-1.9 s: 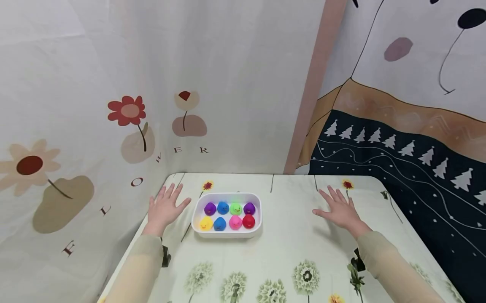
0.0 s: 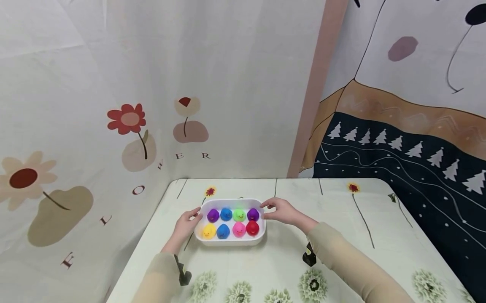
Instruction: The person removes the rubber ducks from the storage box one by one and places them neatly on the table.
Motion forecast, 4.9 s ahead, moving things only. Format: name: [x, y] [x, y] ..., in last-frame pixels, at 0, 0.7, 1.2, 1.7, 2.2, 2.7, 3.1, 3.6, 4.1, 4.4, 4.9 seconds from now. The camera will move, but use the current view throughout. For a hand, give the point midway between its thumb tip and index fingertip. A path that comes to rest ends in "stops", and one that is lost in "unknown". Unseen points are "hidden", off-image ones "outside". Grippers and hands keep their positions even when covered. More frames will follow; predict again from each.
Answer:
right hand: [254, 212] [245, 218] [244, 220] [244, 230] [245, 230] [245, 230] [246, 230] [247, 229] [247, 228] [248, 227] [248, 224]

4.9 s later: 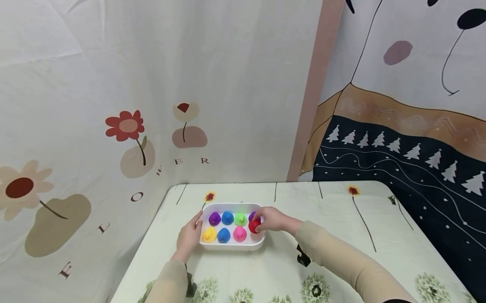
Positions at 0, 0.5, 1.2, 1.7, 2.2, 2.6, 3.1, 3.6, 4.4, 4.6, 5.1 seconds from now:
red rubber duck: [254, 226] [256, 222] [260, 217] [265, 215] [270, 213] [274, 213] [280, 214] stops
right hand: [248, 229] [250, 223] [253, 218] [257, 216] [262, 215] [267, 214] [273, 216] [275, 218] [272, 219] stops

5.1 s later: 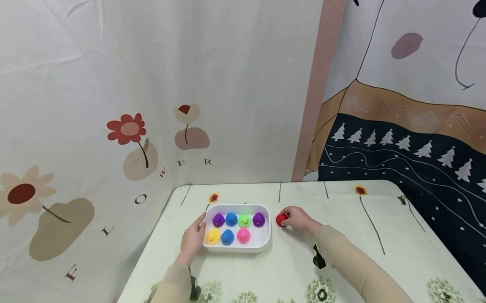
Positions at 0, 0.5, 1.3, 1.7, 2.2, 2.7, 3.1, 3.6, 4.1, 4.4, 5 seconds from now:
right hand: [274, 221] [273, 218] [258, 206] [252, 213] [249, 218] [249, 221] [249, 221] [249, 221] [251, 219] stops

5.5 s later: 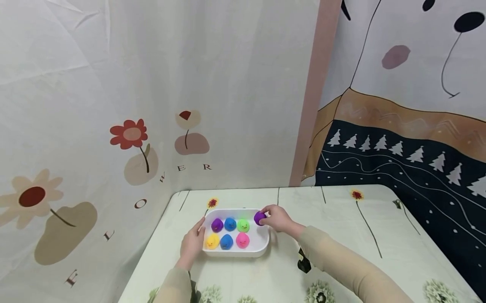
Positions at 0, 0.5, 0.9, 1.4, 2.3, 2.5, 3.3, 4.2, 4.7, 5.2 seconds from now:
purple rubber duck: [260, 218] [264, 215] [271, 212] [282, 212] [296, 218] [297, 221] stops
right hand: [253, 219] [257, 215] [266, 212] [276, 213] [290, 219] [290, 221] [290, 224] [290, 221] [275, 206] [247, 211]

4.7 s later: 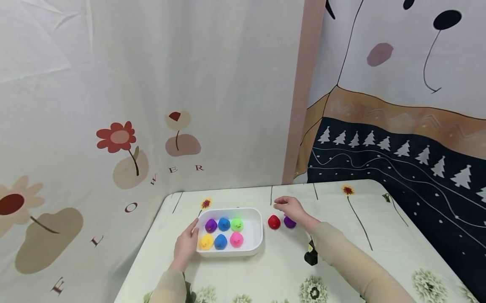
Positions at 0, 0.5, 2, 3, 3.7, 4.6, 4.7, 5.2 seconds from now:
pink rubber duck: [236, 240] [236, 240] [236, 240] [236, 240] [235, 237] [237, 227] [238, 226] [242, 219]
right hand: [268, 204] [240, 211] [226, 238] [228, 243] [227, 239] [229, 229] [230, 228] [235, 222]

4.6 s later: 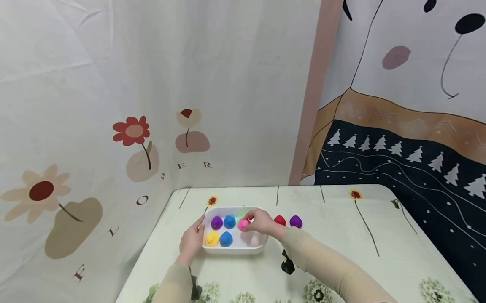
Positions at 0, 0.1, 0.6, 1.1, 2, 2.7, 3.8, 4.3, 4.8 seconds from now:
pink rubber duck: [243, 225] [245, 223] [249, 217] [261, 209] [290, 205] [304, 210] [313, 221] stops
right hand: [236, 227] [236, 226] [241, 220] [254, 210] [283, 206] [298, 212] [307, 222] [307, 222] [304, 211]

